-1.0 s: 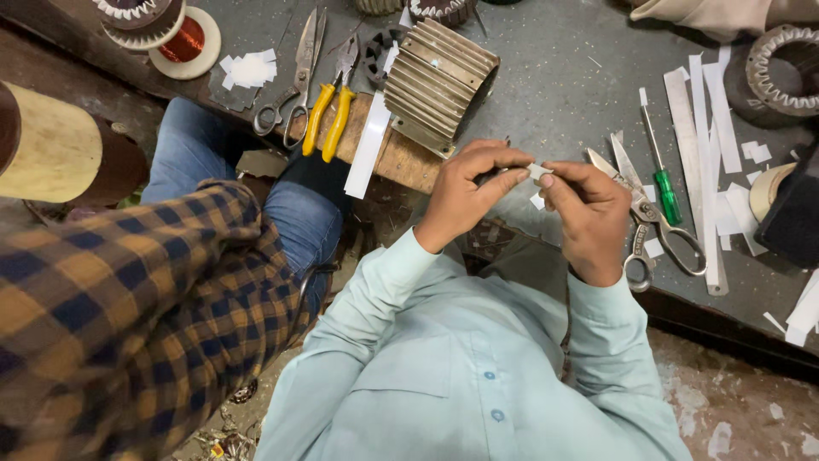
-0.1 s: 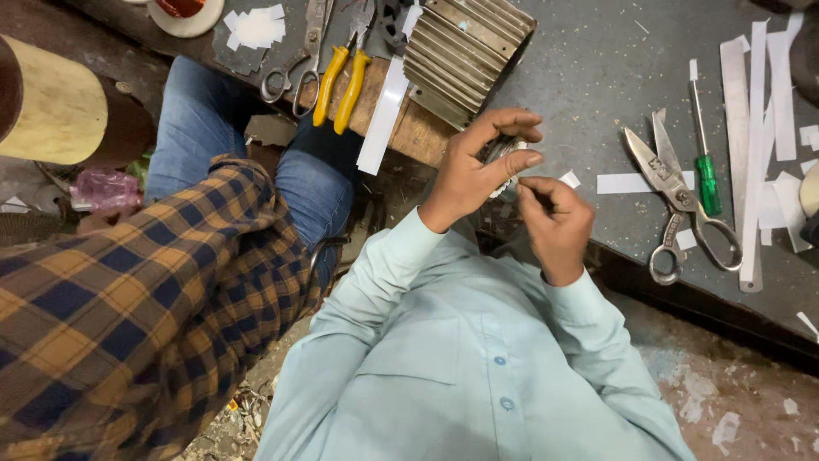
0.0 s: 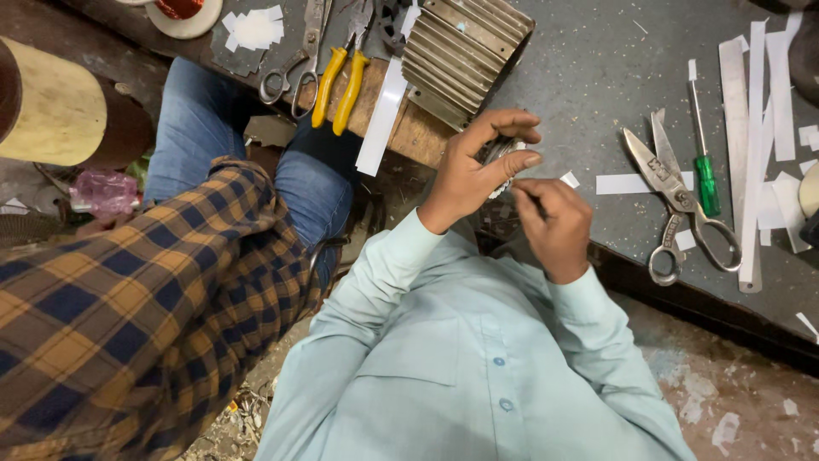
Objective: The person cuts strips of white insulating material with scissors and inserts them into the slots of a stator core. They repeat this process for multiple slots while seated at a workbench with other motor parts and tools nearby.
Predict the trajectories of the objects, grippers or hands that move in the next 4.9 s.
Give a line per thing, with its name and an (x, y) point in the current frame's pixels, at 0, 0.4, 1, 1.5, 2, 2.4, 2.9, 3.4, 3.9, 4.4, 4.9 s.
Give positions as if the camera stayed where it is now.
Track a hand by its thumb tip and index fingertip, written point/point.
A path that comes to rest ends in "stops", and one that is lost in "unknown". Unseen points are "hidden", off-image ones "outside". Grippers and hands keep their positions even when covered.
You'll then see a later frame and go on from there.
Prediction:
small round stator core: (503, 164) (503, 165) (514, 164) (520, 158) (516, 154) (513, 152) (507, 157) (508, 158) (514, 160) (600, 9) outside
small white insulation piece: (569, 181) (569, 181) (569, 181) (561, 187) (564, 167) (558, 166) (517, 174) (518, 164) hidden hidden hidden
left hand: (535, 159)/(534, 118) (535, 161)/(533, 120) (551, 172)/(552, 134) (556, 177)/(559, 154) (552, 168)/(558, 153) (546, 166)/(550, 149) (536, 144)/(543, 111) (536, 135)/(542, 103) (546, 159)/(544, 95) (432, 186)/(479, 120) (427, 154)/(532, 140)
right hand: (517, 190)/(522, 183) (519, 186)/(523, 178) (557, 204)/(573, 185) (571, 201)/(578, 185) (580, 174)/(579, 163) (566, 178)/(568, 160) (522, 183)/(527, 174) (524, 170)/(528, 163) (508, 211)/(528, 176) (552, 39)/outside (471, 218)/(484, 154)

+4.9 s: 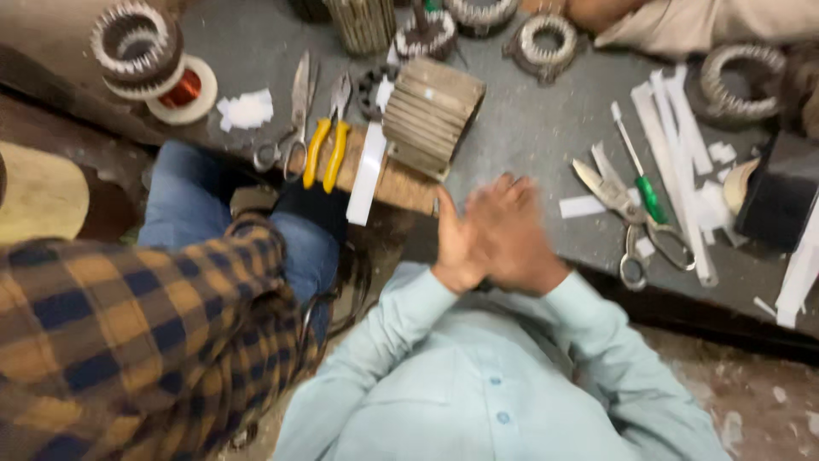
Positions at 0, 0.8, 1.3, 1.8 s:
large metal scissors: (630, 211) (630, 211) (709, 219) (759, 215)
green-handled screwdriver: (637, 173) (637, 173) (718, 167) (789, 157)
left hand: (431, 192)/(513, 174) (602, 246)/(612, 230) (740, 166)/(756, 160) (705, 253)/(710, 243)
right hand: (475, 241)/(478, 187) (664, 263)/(676, 244) (713, 272)/(731, 252) (658, 354)/(666, 347)

